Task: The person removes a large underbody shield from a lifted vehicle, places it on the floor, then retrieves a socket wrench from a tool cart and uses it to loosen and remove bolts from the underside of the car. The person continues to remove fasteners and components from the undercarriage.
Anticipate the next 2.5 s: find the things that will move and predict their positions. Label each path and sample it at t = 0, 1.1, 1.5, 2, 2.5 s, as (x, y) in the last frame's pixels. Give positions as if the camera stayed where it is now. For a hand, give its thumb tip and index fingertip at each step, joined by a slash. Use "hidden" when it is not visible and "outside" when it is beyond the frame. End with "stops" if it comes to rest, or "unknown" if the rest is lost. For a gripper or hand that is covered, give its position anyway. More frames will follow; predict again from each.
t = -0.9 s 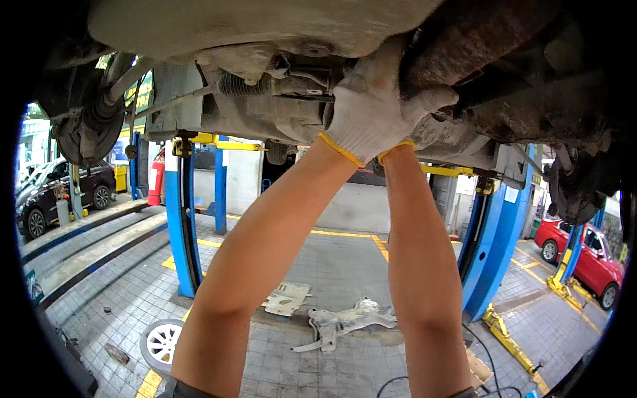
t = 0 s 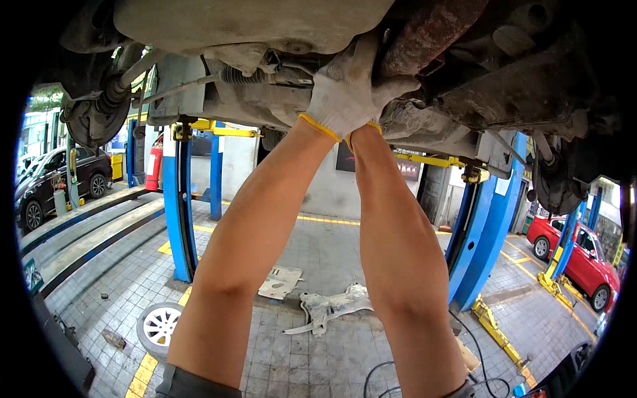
left hand: (411, 88)/(379, 33) (432, 93)/(417, 52) (386, 49)/(385, 20) unknown

